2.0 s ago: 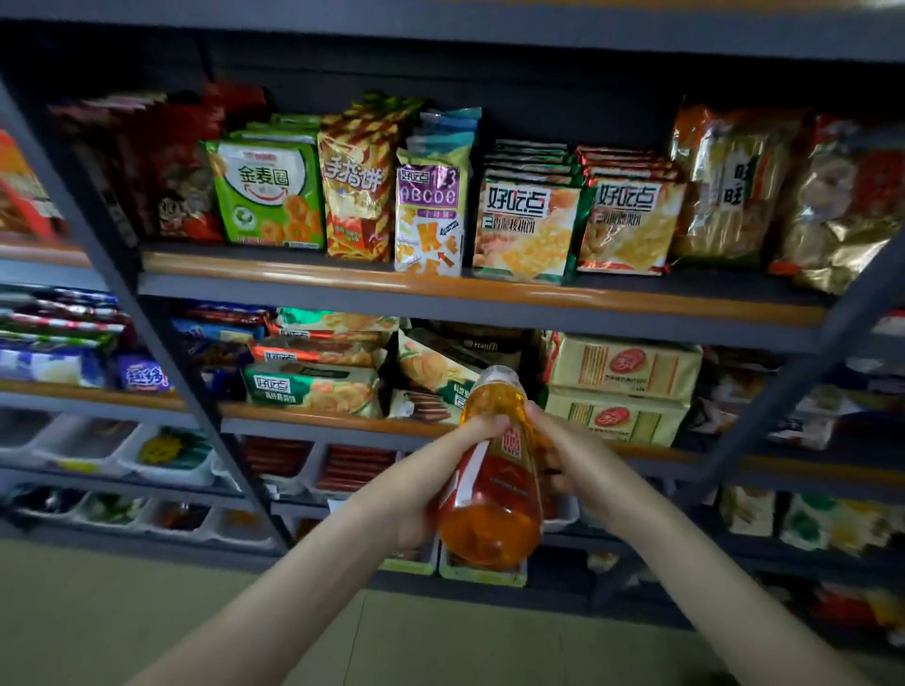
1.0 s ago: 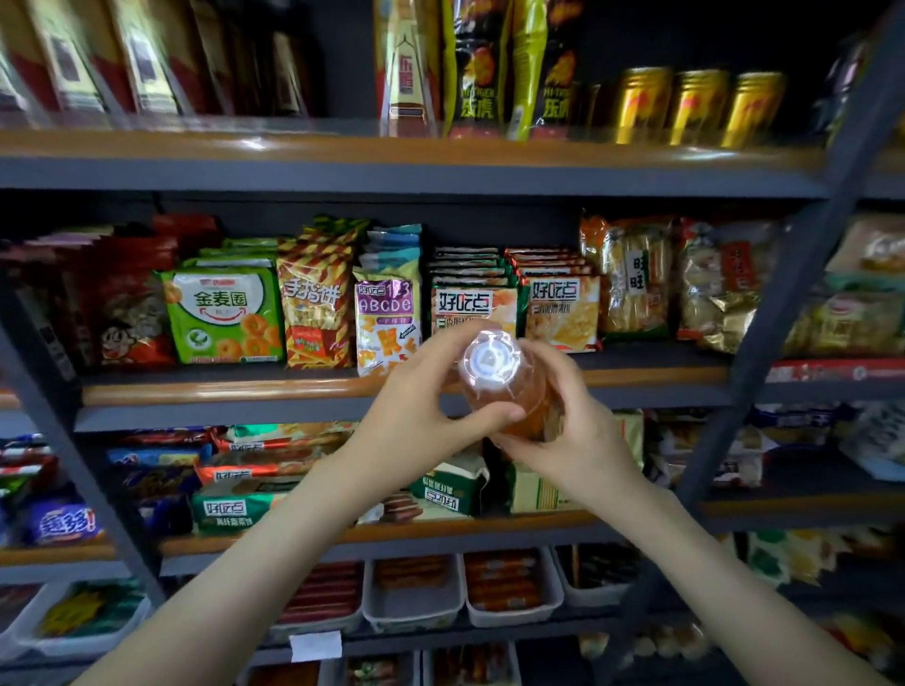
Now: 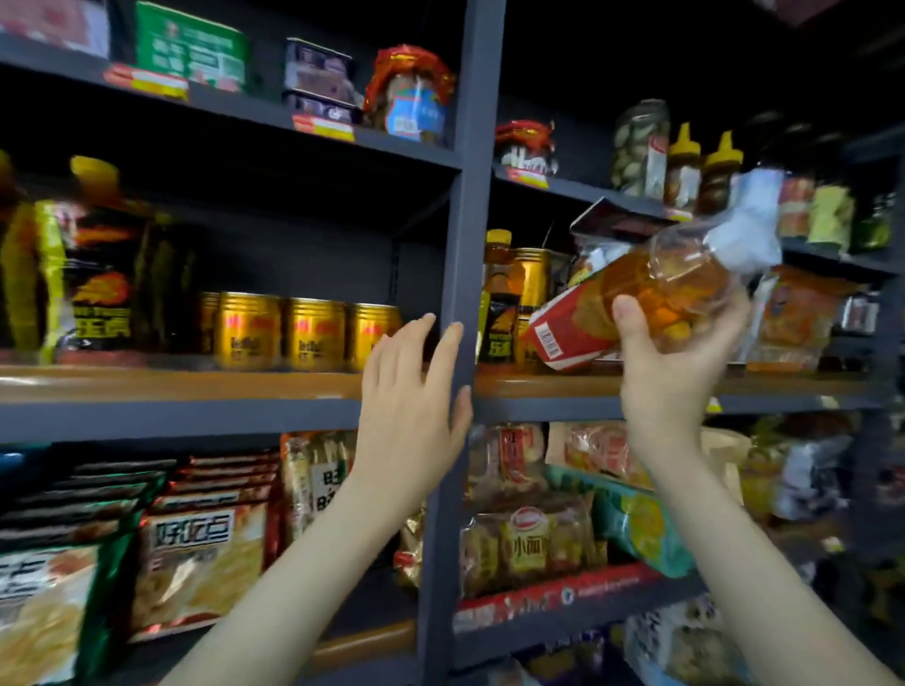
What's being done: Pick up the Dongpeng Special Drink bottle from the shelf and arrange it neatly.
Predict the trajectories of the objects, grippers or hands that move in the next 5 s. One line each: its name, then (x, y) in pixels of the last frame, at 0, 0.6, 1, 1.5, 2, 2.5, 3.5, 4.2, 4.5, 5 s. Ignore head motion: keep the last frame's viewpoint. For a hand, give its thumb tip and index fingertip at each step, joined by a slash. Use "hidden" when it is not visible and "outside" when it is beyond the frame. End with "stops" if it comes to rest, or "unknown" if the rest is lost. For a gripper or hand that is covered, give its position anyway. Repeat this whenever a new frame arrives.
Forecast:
Dongpeng drink bottle with gold and red label: (651, 287) (606, 287) (556, 295) (537, 279) (496, 297) (500, 302) hidden hidden hidden hidden
left hand: (457, 384)/(445, 328) (475, 360)/(461, 309) (481, 360)/(455, 307) (465, 379)/(452, 308) (468, 372)/(458, 310) (437, 365)/(426, 309) outside outside outside outside
right hand: (626, 297)/(719, 264) (594, 278)/(645, 246) (551, 272)/(591, 247) (526, 259)/(573, 237) (475, 289)/(528, 226) (491, 309)/(539, 252) outside outside outside outside

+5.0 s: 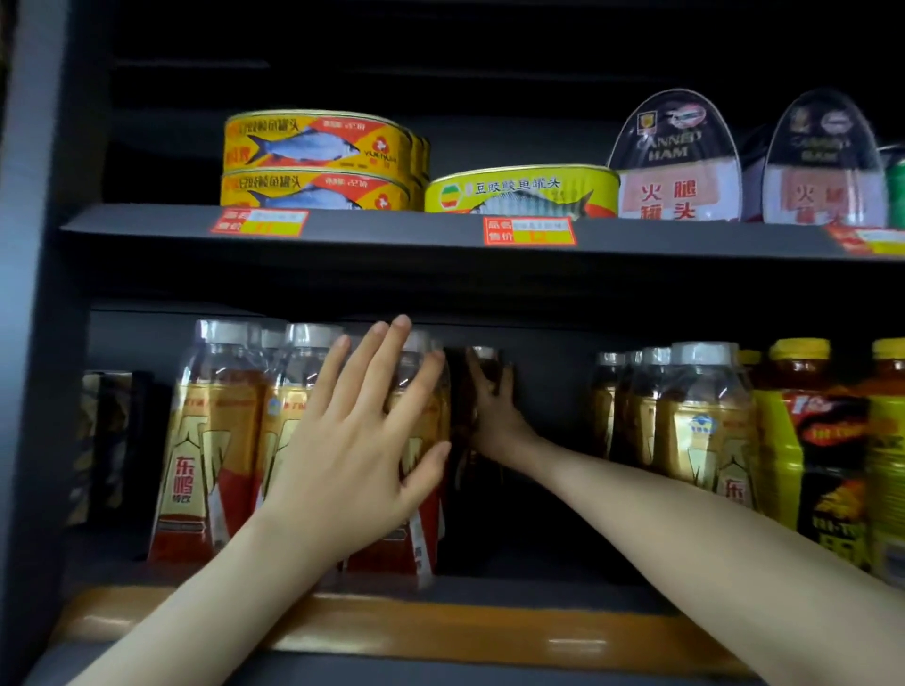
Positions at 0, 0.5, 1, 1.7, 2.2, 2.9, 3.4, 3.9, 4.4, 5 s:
left hand: (442, 430)/(423, 347) (442, 432)/(425, 351) (470, 491)/(429, 355) unknown
right hand: (448, 425)/(468, 349) (475, 415)/(461, 328) (506, 450)/(456, 371) unknown

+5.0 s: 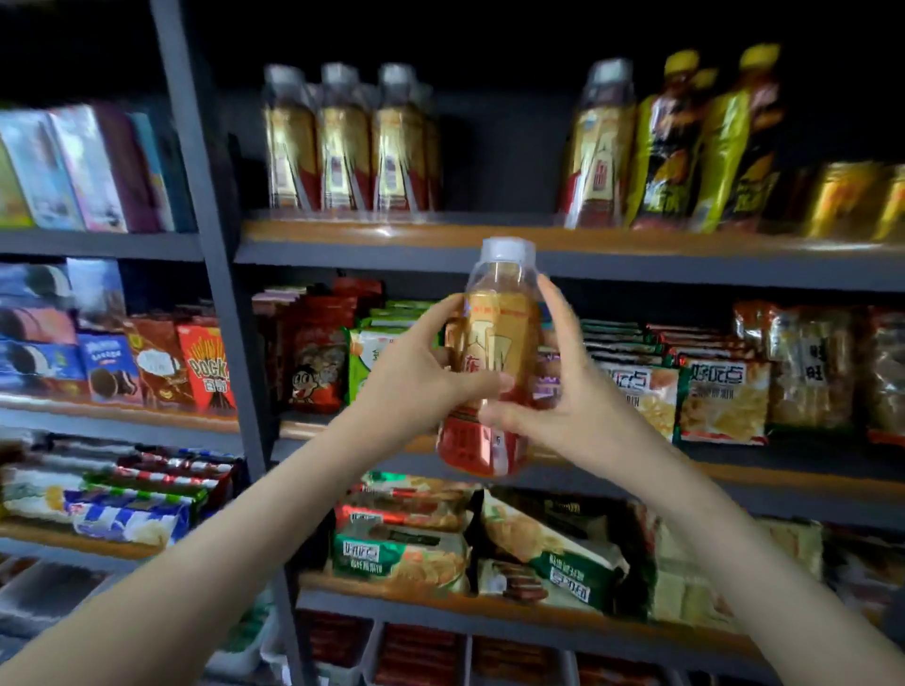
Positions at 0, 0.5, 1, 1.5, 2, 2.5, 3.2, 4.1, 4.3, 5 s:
Dongpeng drink bottle with gold and red label: (493, 356) (461, 78) (464, 153) (468, 158) (477, 166) (496, 167) (499, 174) stops
Dongpeng drink bottle with gold and red label: (400, 144) (400, 144) (400, 144) (400, 144) (400, 144) (400, 144) (400, 144) (409, 85) (424, 99) (459, 666)
left hand: (518, 383)/(470, 290) (407, 146)/(413, 70) (406, 166)/(408, 119) (405, 166)/(408, 119) (409, 171)/(415, 116) (419, 178)/(425, 131) (374, 135)/(368, 93) (356, 183)/(355, 125) (413, 228)/(356, 111) outside/(442, 636)
right hand: (471, 410)/(529, 267) (454, 169)/outside (475, 204)/(500, 88) (470, 209)/(489, 91) (466, 204)/(478, 103) (493, 222)/(494, 128) (475, 150)/(465, 73) (401, 148)/(359, 50) (396, 177)/(380, 35) outside/(447, 596)

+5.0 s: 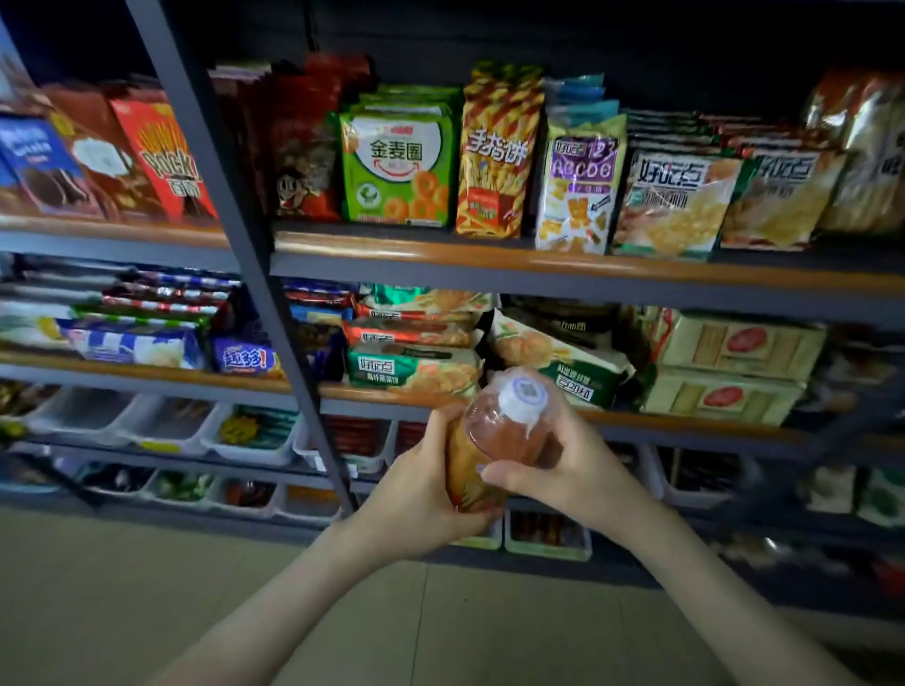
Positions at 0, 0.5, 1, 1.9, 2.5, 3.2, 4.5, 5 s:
Dongpeng drink bottle with gold and red label: (498, 441) (433, 473) (427, 503) (468, 420) (514, 217) outside outside outside
left hand: (503, 510)/(483, 418) (459, 488)/(424, 418) (408, 463)/(432, 496) (469, 463)/(452, 351) (445, 248)/(477, 155) outside outside outside
right hand: (476, 470)/(491, 382) (406, 456)/(442, 404) (435, 447)/(410, 457) (459, 432)/(499, 357) (471, 265)/(541, 132) outside outside outside

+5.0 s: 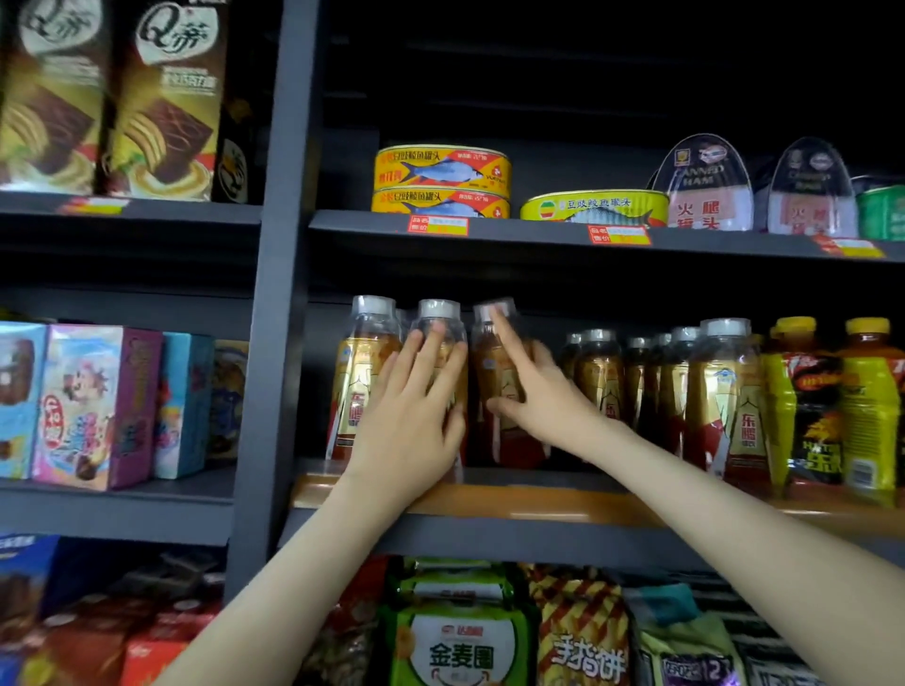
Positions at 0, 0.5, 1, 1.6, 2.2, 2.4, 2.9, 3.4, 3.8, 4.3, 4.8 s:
Dongpeng drink bottle with gold and red label: (503, 385) (692, 430) hidden hidden hidden hidden outside outside outside (655, 384) (618, 399)
left hand: (456, 401)/(454, 342) (606, 557)/(549, 433) unknown
right hand: (485, 397)/(493, 301) (625, 501)/(727, 325) unknown

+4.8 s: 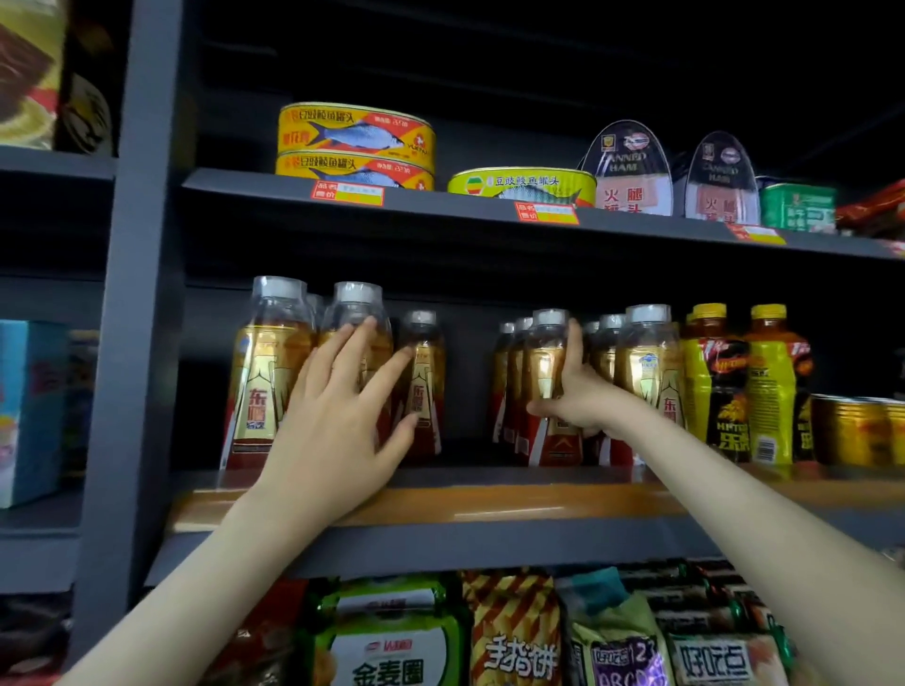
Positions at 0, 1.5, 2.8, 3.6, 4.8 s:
Dongpeng drink bottle with gold and red label: (421, 382) (498, 321) hidden hidden outside
left hand: (412, 413)/(399, 358) (397, 400)/(373, 330) unknown
right hand: (526, 404)/(574, 310) (481, 380)/(456, 284) unknown

